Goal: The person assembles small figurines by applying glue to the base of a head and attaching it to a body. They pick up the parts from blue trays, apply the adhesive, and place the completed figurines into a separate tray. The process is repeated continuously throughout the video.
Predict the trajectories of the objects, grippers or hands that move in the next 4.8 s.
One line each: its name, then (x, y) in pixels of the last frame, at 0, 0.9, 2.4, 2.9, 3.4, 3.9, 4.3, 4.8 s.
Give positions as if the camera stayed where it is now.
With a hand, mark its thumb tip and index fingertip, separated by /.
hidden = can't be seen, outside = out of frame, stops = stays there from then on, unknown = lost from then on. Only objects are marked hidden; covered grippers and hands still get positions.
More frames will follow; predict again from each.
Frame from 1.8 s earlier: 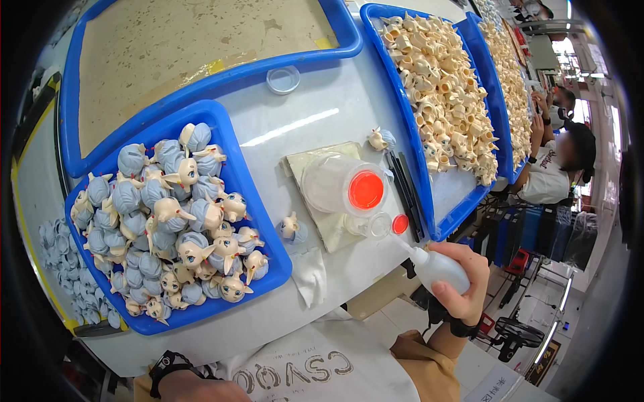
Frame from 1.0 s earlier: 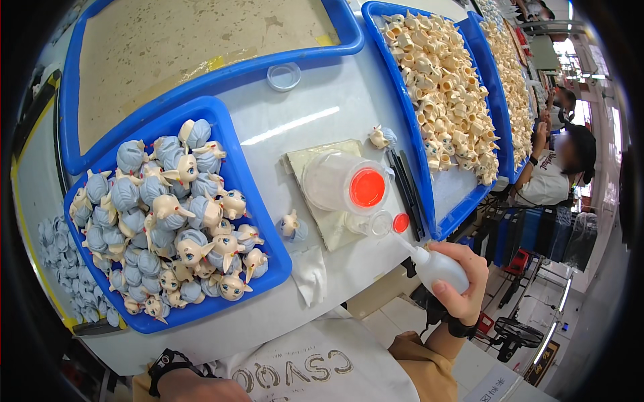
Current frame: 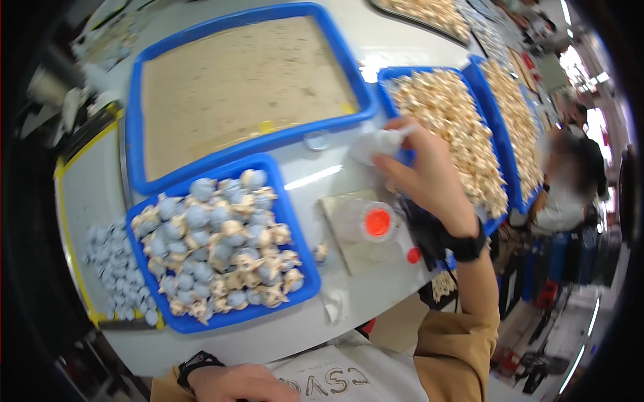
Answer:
cream elf figurine head: hidden hidden (359, 387) (325, 346) (313, 361) (344, 353) (425, 269) (405, 262)
light blue hair piece: hidden (209, 386) hidden hidden hidden (317, 346) (319, 342) (303, 342)
left hand: outside (212, 385)/(201, 348) (340, 382)/(355, 359) (322, 354)/(327, 331) (306, 356)/(310, 345) (322, 364)/(332, 339) (317, 359)/(334, 328) (299, 365)/(304, 329)
right hand: (393, 163)/(401, 132) outside (374, 383)/(386, 379) (330, 358)/(354, 347) (332, 378)/(347, 359) (345, 357)/(352, 343) (418, 282)/(435, 261) (403, 274)/(416, 253)

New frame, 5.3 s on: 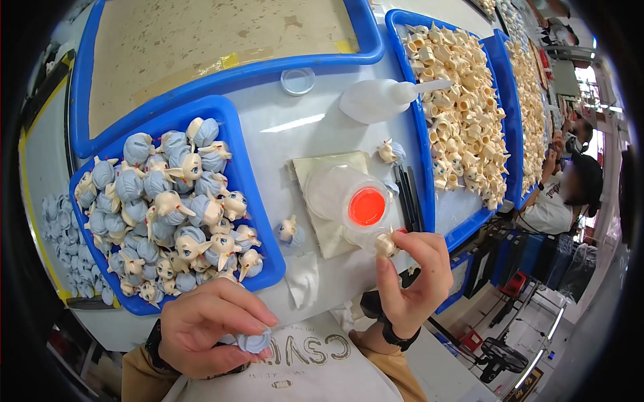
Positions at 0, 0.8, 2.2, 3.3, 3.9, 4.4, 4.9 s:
cream elf figurine head: (384, 245) (388, 247) (393, 283) (297, 360) (213, 278) (145, 163) (159, 148)
light blue hair piece: (254, 340) (253, 328) (274, 333) (292, 350) hidden hidden hidden
left hand: (249, 358)/(256, 327) (246, 347)/(254, 318) (262, 351)/(265, 318) (272, 359)/(280, 334) (292, 375)/(289, 342) (138, 215)/(132, 151) (90, 306)/(43, 269)
right hand: (382, 258)/(399, 236) (382, 260)/(404, 240) (375, 296)/(401, 279) (270, 368)/(289, 334) (276, 358)/(283, 340) (338, 376)/(347, 342) (381, 342)/(376, 321)

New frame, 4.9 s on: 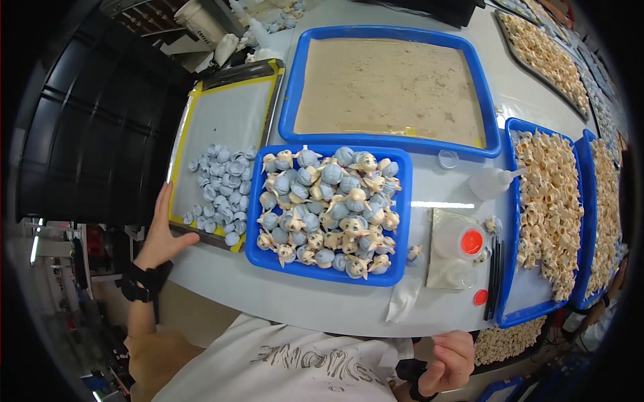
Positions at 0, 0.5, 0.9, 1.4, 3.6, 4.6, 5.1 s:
handful of light blue hair pieces: hidden hidden hidden hidden (246, 158) (250, 144) (253, 123)
left hand: (194, 235)/(171, 181) (214, 202)/(193, 156) (209, 182)/(202, 143) (210, 178)/(212, 160) (246, 170)/(257, 149) (254, 154)/(258, 137) (257, 129)/(260, 124)
right hand: (436, 364)/(439, 348) (432, 359)/(435, 339) (424, 352)/(428, 338) (417, 344)/(422, 331) (409, 334)/(413, 324) (381, 362)/(382, 358) (388, 354)/(390, 348)

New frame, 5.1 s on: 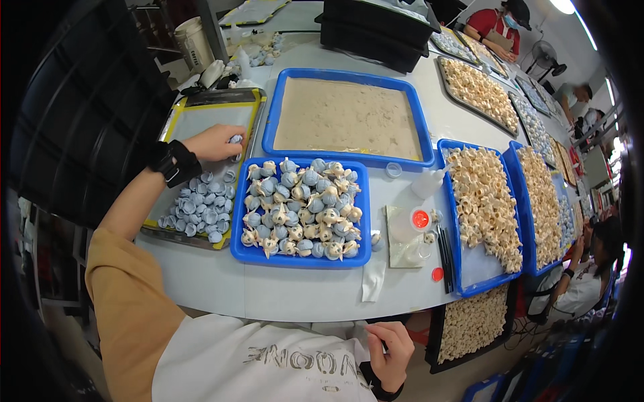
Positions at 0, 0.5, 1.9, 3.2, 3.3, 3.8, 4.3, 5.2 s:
handful of light blue hair pieces: (235, 142) (217, 214) (339, 285) (330, 277) (328, 264) (331, 274) (333, 275) (337, 267)
cream elf figurine head: hidden hidden hidden hidden hidden (513, 275) (489, 280) (429, 266)
light blue hair piece: hidden hidden hidden hidden hidden (339, 281) (342, 283) (350, 274)
left hand: (239, 147)/(240, 144) (222, 202)/(235, 208) (347, 304)/(359, 301) (332, 267)/(337, 287) (327, 252)/(333, 277) (337, 271)/(340, 290) (340, 275)/(345, 292) (350, 262)/(348, 286)
right hand: (371, 335)/(371, 328) (379, 331)/(380, 316) (363, 293)/(363, 277) (355, 290)/(368, 269) (447, 286)/(461, 272) (509, 278)/(516, 267) (485, 286)/(497, 273) (425, 277)/(438, 259)

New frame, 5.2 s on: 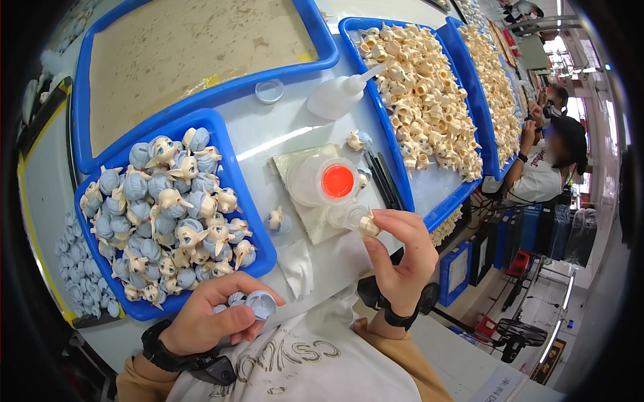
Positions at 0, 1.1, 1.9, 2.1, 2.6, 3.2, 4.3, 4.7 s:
handful of light blue hair pieces: (240, 304) (240, 305) (241, 304) (241, 304) (240, 305) (244, 311) (253, 332) (175, 333)
cream elf figurine head: (369, 226) (366, 220) (378, 227) (376, 227) (379, 262) (292, 318) (301, 347) (237, 227)
light blue hair piece: (262, 305) (265, 306) (266, 305) (266, 305) (265, 307) (268, 311) (253, 262) (247, 241)
left hand: (250, 310)/(270, 305) (256, 315)/(279, 302) (261, 313)/(276, 306) (260, 312)/(276, 306) (254, 312)/(275, 309) (271, 324)/(273, 317) (286, 350)/(286, 347) (142, 311)/(173, 313)
right hand: (368, 239)/(381, 218) (368, 235)/(371, 211) (370, 240)/(386, 223) (370, 240)/(385, 222) (361, 274)/(384, 252) (287, 330)/(289, 310) (282, 358)/(279, 326) unknown

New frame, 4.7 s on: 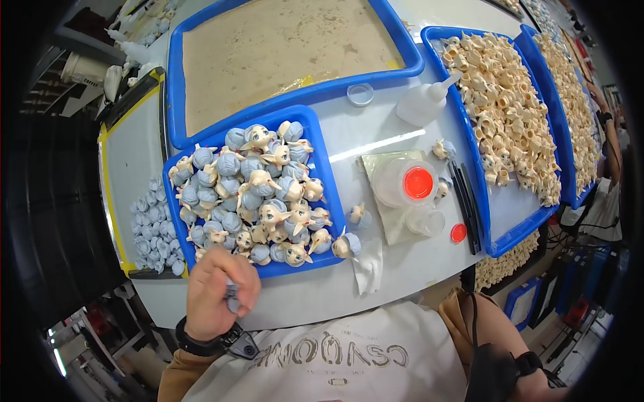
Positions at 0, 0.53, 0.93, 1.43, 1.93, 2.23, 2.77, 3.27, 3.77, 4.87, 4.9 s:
handful of light blue hair pieces: (232, 296) (313, 306) (322, 307) (334, 308) (325, 292) (323, 296) (320, 309) (325, 298) (321, 299) stops
cream elf figurine head: hidden hidden hidden hidden (570, 197) (569, 262) (345, 311) (352, 310) (451, 268) (344, 345) (344, 345)
left hand: (208, 270)/(237, 279) (327, 316)/(342, 307) (305, 277)/(323, 255) (338, 308)/(363, 304) (331, 289)/(353, 294) (321, 270)/(360, 281) (334, 299)/(354, 304) (339, 312)/(351, 302) (323, 292)/(346, 306) (318, 283)/(348, 296) (318, 283)/(347, 297)

